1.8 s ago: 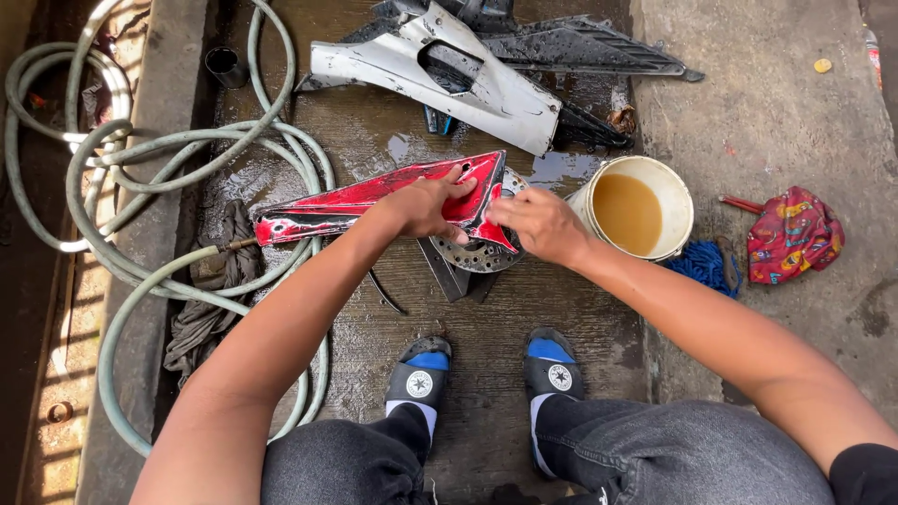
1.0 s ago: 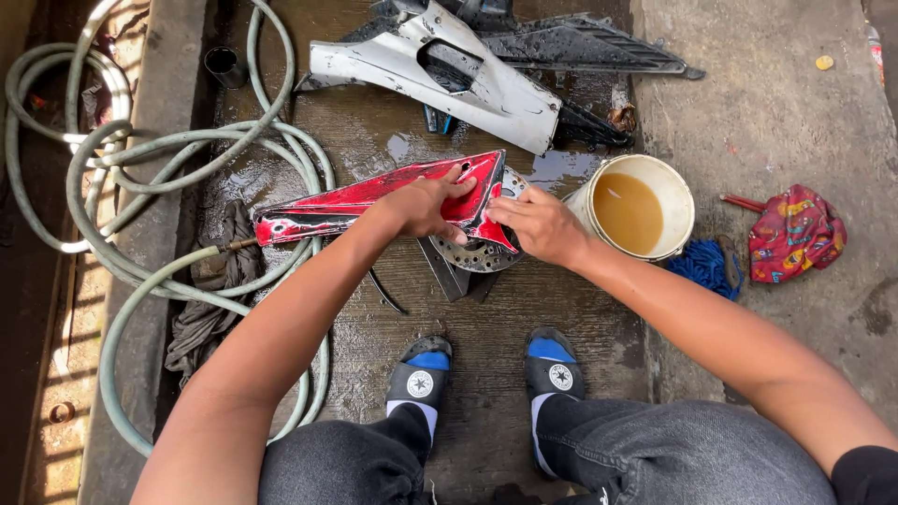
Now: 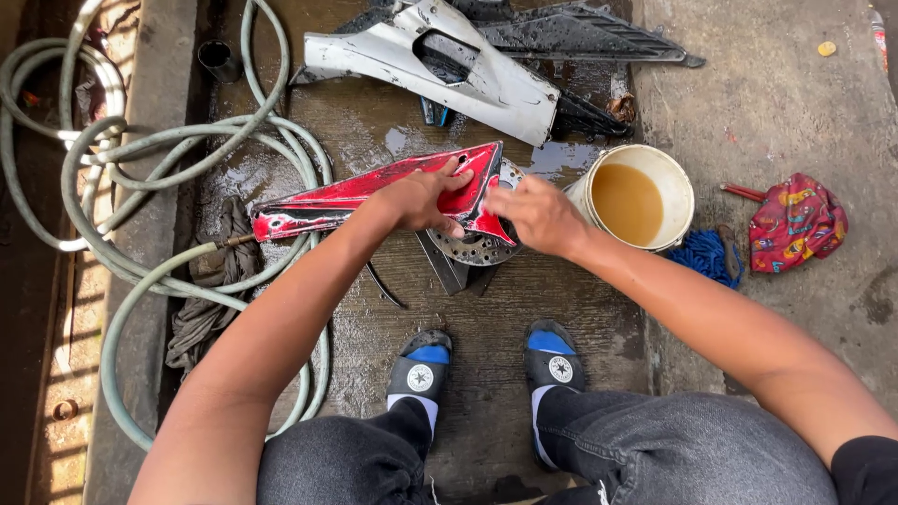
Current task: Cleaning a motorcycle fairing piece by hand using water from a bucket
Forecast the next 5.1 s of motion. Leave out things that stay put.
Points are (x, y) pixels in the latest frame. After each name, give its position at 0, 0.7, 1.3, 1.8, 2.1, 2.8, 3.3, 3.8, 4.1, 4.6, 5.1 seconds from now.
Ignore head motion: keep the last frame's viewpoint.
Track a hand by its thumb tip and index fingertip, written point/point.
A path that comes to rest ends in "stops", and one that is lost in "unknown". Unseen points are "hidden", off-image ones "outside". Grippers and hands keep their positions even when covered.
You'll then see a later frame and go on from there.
right hand: (509, 199)/(479, 205) (511, 192)/(481, 196) (514, 204)/(485, 212) (511, 216)/(486, 224) (523, 226)/(493, 236) (527, 229)/(500, 241) (518, 228)/(499, 241) (516, 231)/(501, 244) (515, 230)/(499, 244) (522, 233)/(510, 247) (525, 236)/(509, 246)

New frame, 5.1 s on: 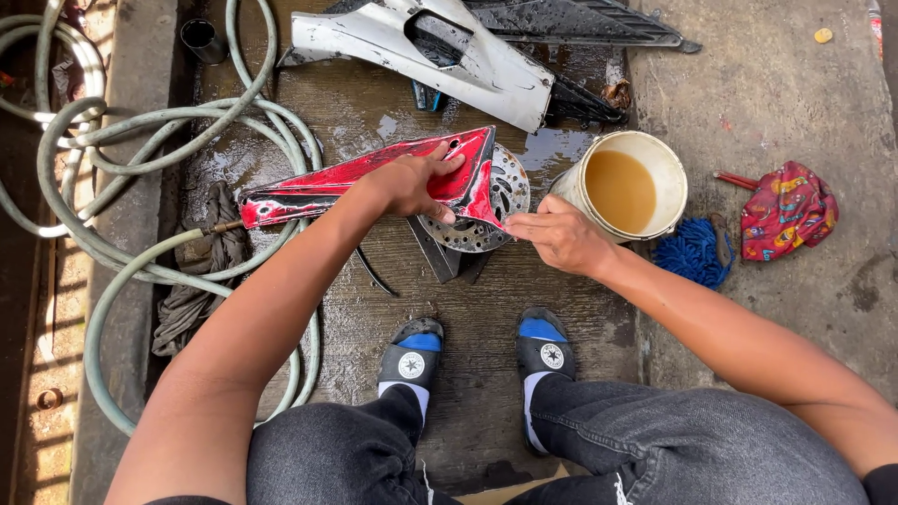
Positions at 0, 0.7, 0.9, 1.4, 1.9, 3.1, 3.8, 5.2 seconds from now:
right hand: (526, 226)/(509, 236) (517, 226)/(494, 234) (526, 229)/(502, 238) (542, 226)/(529, 233) (528, 205)/(518, 222) (506, 232)/(506, 222) (515, 238)/(515, 228) (513, 229)/(511, 224)

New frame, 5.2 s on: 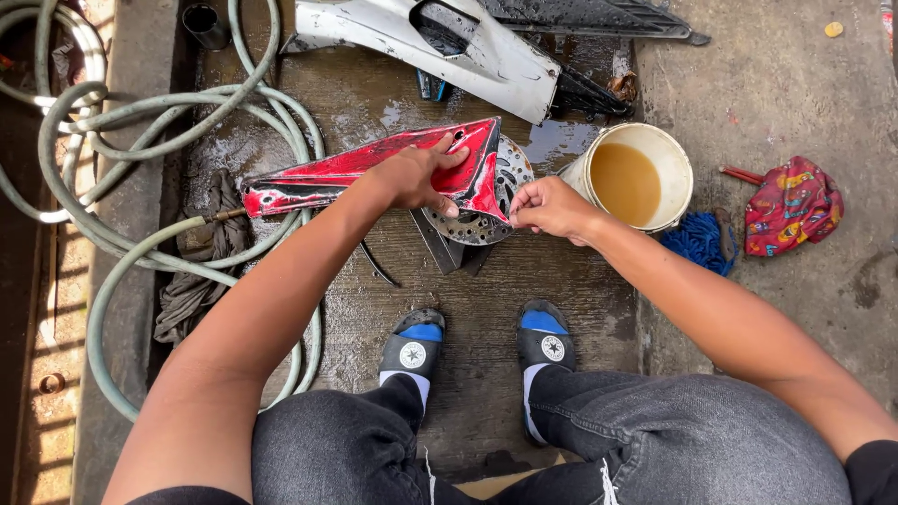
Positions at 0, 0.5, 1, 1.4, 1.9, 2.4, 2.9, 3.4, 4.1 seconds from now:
right hand: (513, 222)/(511, 216) (514, 224)/(510, 216) (513, 222)/(509, 215) (516, 221)/(513, 217) (516, 222)/(515, 218) (510, 222)/(510, 216) (512, 222)/(511, 215) (512, 223)/(511, 217) (516, 207)/(518, 195)

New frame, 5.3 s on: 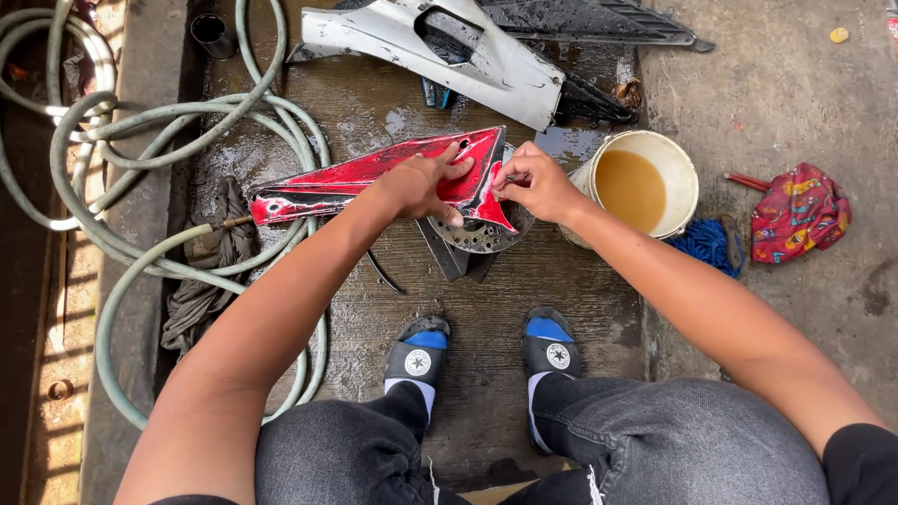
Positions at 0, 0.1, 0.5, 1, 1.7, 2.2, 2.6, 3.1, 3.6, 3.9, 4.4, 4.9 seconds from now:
red and black fairing panel: (391, 178) (391, 178) (389, 178) (389, 179) (393, 180) (391, 177) (391, 177) (390, 176) (390, 175) (393, 182) (405, 196) (384, 178)
left hand: (462, 227)/(473, 163) (462, 228)/(474, 164) (460, 227)/(472, 164) (459, 228)/(472, 168) (452, 222)/(470, 167) (452, 221)/(471, 168) (452, 220)/(469, 168) (451, 220)/(468, 167) (449, 218)/(468, 165) (457, 203)/(456, 164) (463, 250)/(469, 129) (481, 203)/(494, 120)
right hand: (495, 195)/(494, 188) (498, 216)/(497, 210) (499, 226)/(497, 223) (484, 215)/(483, 211) (490, 216)/(488, 210) (492, 223)/(489, 216) (487, 202)/(487, 193) (498, 150)/(510, 135) (502, 130)/(511, 121) (484, 200)/(488, 187) (507, 222)/(504, 215) (541, 146)/(535, 131)

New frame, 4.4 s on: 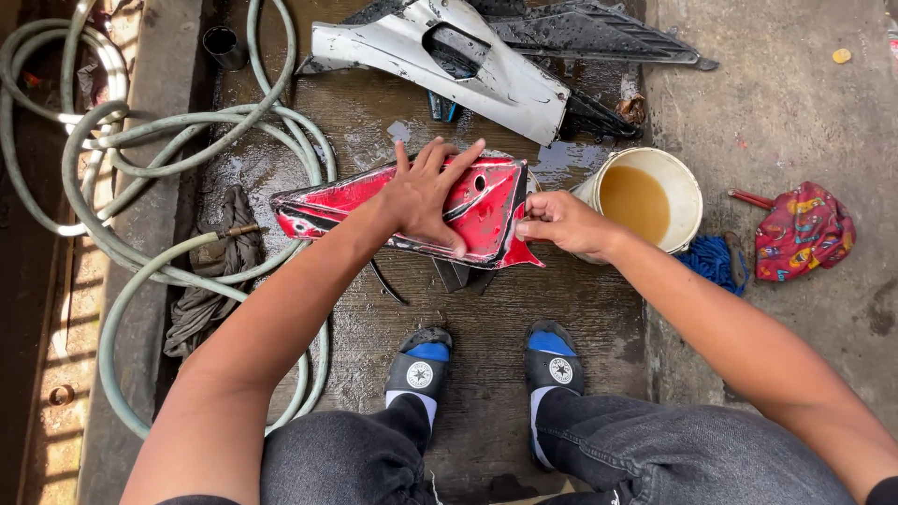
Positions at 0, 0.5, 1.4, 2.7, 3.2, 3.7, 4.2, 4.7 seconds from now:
red and black fairing panel: (415, 206) (395, 188) (395, 188) (396, 186) (402, 188) (437, 199) (434, 205) (451, 206)
small red-handled scraper knife: hidden (562, 175) (547, 166) (543, 161) (550, 168) (547, 197) (618, 187) (488, 161)
left hand: (472, 262)/(481, 141) (491, 215)/(506, 133) (510, 200)/(525, 122) (509, 190)/(520, 119) (510, 189)/(516, 115) (501, 231)/(503, 108) (530, 239)/(528, 150) (504, 174)/(501, 171)
right hand: (517, 234)/(514, 227) (553, 160)/(548, 144) (535, 150)/(534, 144) (534, 130)/(528, 138) (541, 141)/(534, 130) (531, 175)/(523, 182) (606, 139)/(596, 136) (643, 177)/(645, 188)

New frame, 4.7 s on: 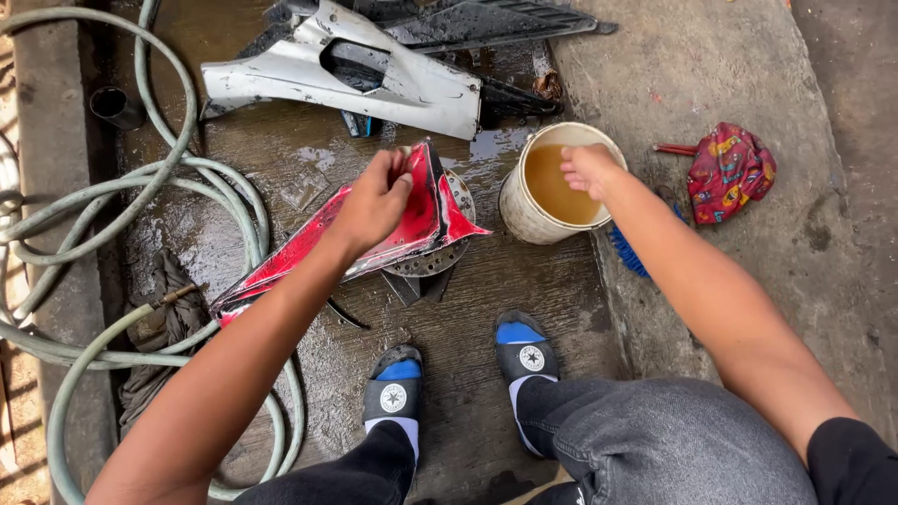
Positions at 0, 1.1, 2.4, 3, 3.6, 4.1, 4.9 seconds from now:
red and black fairing panel: (361, 230) (361, 230) (352, 223) (332, 224) stops
small red-handled scraper knife: (394, 168) (416, 166) hidden hidden (378, 169) (393, 141) (561, 188)
left hand: (413, 179)/(412, 175) (438, 183)/(440, 178) (422, 253)/(398, 162) (422, 247)/(406, 173) (396, 176)/(402, 173) (396, 117)/(424, 135) (419, 265)/(407, 144)
right hand: (564, 146)/(570, 156) (562, 151)/(562, 161) (439, 174)/(435, 193) (465, 175)/(462, 190) (517, 141)/(515, 162) (406, 191)/(410, 154) (560, 192)/(554, 178)

